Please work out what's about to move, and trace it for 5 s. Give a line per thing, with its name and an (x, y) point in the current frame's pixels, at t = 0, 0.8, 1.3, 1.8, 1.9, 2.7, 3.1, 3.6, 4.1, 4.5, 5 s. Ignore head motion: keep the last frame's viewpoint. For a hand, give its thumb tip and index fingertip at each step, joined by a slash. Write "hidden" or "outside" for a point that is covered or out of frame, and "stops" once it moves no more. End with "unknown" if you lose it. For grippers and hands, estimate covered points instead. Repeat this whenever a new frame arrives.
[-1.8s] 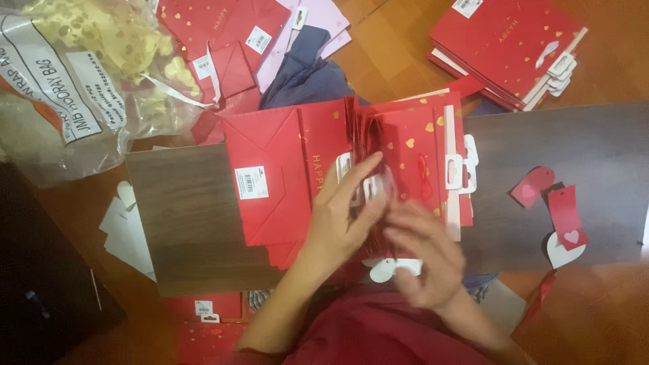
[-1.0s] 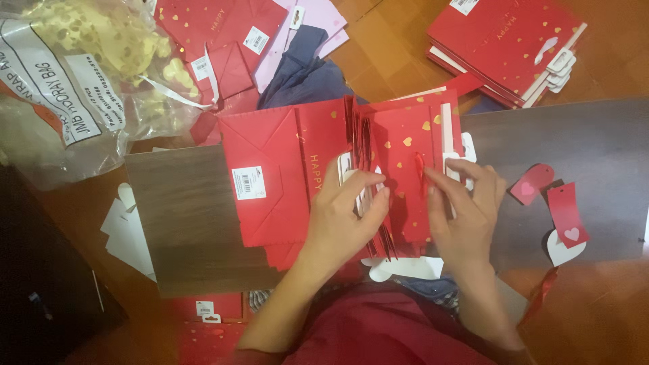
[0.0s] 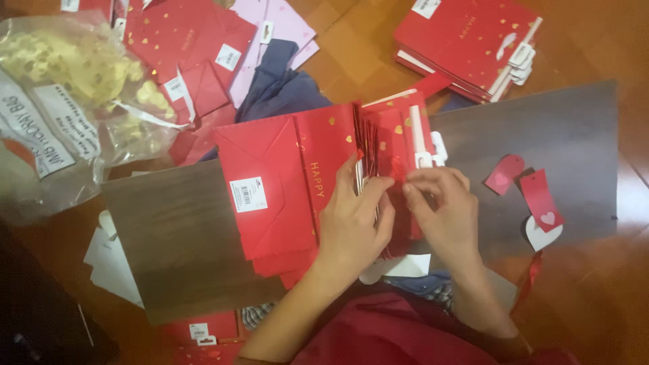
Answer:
left hand: (385, 198)/(386, 180) (384, 195)/(390, 177) (383, 197)/(388, 180) (382, 199)/(390, 188) (382, 199)/(392, 191) (381, 196)/(388, 176) (389, 195)/(386, 165) (372, 198)/(376, 160) (370, 192)/(375, 161) (375, 191)/(374, 160) (374, 195)/(370, 164)
right hand: (409, 189)/(416, 177) (404, 200)/(416, 190) (412, 195)/(420, 186) (415, 205)/(417, 197) (415, 209)/(414, 198) (411, 220)/(409, 207) (407, 234)/(406, 204) (399, 238)/(414, 197) (384, 239)/(406, 195) (406, 241)/(406, 212) (389, 251)/(381, 239)

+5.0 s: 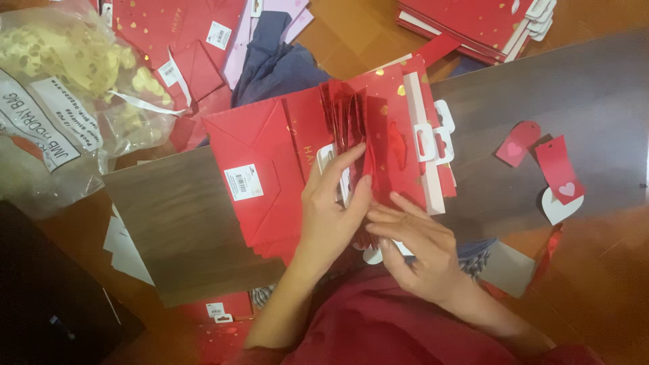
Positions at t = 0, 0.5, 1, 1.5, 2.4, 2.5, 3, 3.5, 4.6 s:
left hand: (365, 181)/(358, 147) (358, 177)/(358, 141) (360, 182)/(360, 145) (360, 178)/(358, 146) (354, 181)/(357, 146) (353, 179)/(358, 146) (350, 179)/(354, 146) (373, 186)/(356, 147) (359, 179)/(361, 165)
right hand: (383, 238)/(373, 226) (395, 190)/(392, 179) (378, 173)/(380, 155) (386, 149)/(386, 141) (381, 150)/(390, 134) (379, 148)/(389, 139) (414, 131)/(412, 122) (382, 211)/(380, 199) (393, 198)/(393, 191)

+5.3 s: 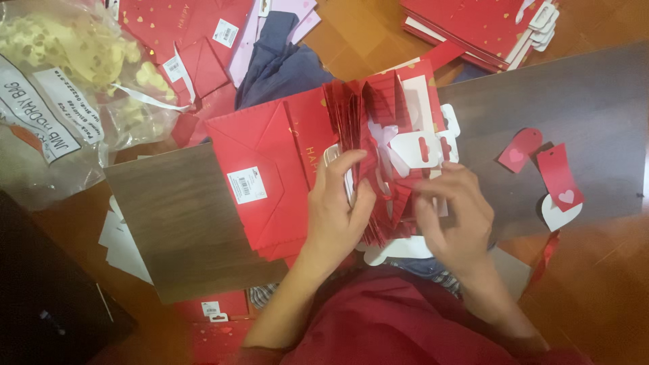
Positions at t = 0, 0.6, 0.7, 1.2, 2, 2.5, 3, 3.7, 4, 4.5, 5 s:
left hand: (364, 184)/(356, 154) (371, 180)/(372, 165) (380, 190)/(363, 170) (370, 181)/(359, 149) (363, 181)/(366, 155) (362, 183)/(364, 156) (361, 183)/(364, 157) (393, 196)/(361, 152) (396, 196)/(363, 153) (362, 171)/(366, 139) (375, 178)/(360, 169)
right hand: (418, 198)/(418, 188) (413, 217)/(436, 179) (385, 229)/(389, 200) (396, 208)/(391, 184) (422, 146)/(421, 124) (409, 142)/(403, 129) (409, 127)/(402, 114) (394, 207)/(398, 184) (406, 218)/(404, 192) (420, 197)/(427, 169) (383, 225)/(384, 204)

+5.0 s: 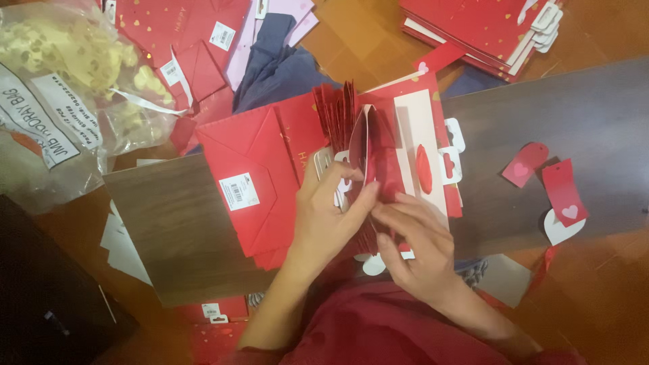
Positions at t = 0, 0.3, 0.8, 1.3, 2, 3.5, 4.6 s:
left hand: (371, 186)/(357, 177) (357, 184)/(352, 176) (360, 185)/(357, 173) (366, 183)/(368, 170) (375, 193)/(360, 167) (370, 183)/(360, 167) (375, 194)/(357, 166)
right hand: (380, 233)/(381, 212) (438, 205)/(427, 194) (443, 181)/(460, 147) (442, 185)/(455, 153) (383, 235)/(385, 211) (418, 204)/(419, 195) (444, 190)/(444, 168)

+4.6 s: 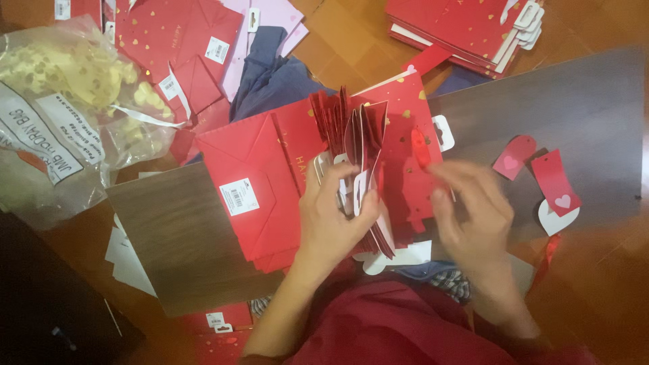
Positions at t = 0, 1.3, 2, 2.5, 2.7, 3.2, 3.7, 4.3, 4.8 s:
left hand: (372, 195)/(352, 168) (379, 195)/(358, 170) (383, 199)/(361, 169) (377, 198)/(360, 170) (371, 194)/(356, 167) (382, 207)/(358, 165) (377, 204)/(358, 167) stops
right hand: (439, 189)/(438, 167) (402, 204)/(402, 183) (391, 212)/(396, 194) (426, 192)/(453, 153) (423, 214)/(446, 176) (406, 245)/(420, 193) (434, 197)/(467, 151) (444, 181)/(449, 154) (419, 187)/(415, 178)

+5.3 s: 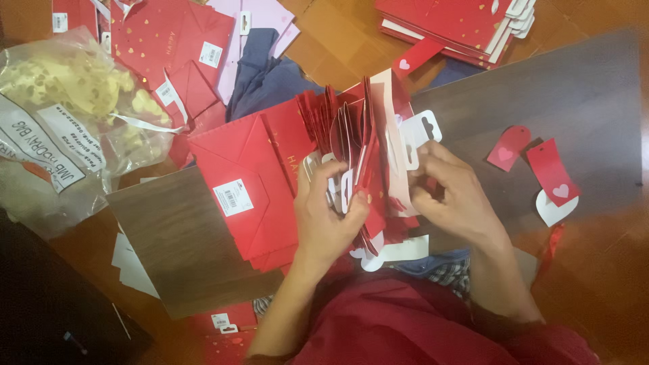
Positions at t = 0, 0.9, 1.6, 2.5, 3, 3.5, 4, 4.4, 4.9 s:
stack of red paper gift bags: (310, 170) (306, 171) (312, 176) (322, 179) (319, 182) (309, 183) (269, 220) (264, 195) (235, 254)
left hand: (360, 194)/(341, 165) (357, 195)/(338, 166) (390, 220)/(326, 157) (398, 211)/(373, 169) (402, 213)/(377, 177) (399, 256)/(409, 255) (396, 323)/(307, 251) (386, 268)/(328, 197) (420, 284)/(331, 182)
right hand: (420, 191)/(417, 181) (390, 221)/(403, 179) (435, 211)/(447, 145) (396, 196)/(417, 150) (383, 196)/(414, 155) (412, 207)/(428, 163) (386, 198)/(394, 137) (364, 186)/(377, 137) (339, 321)/(471, 206)

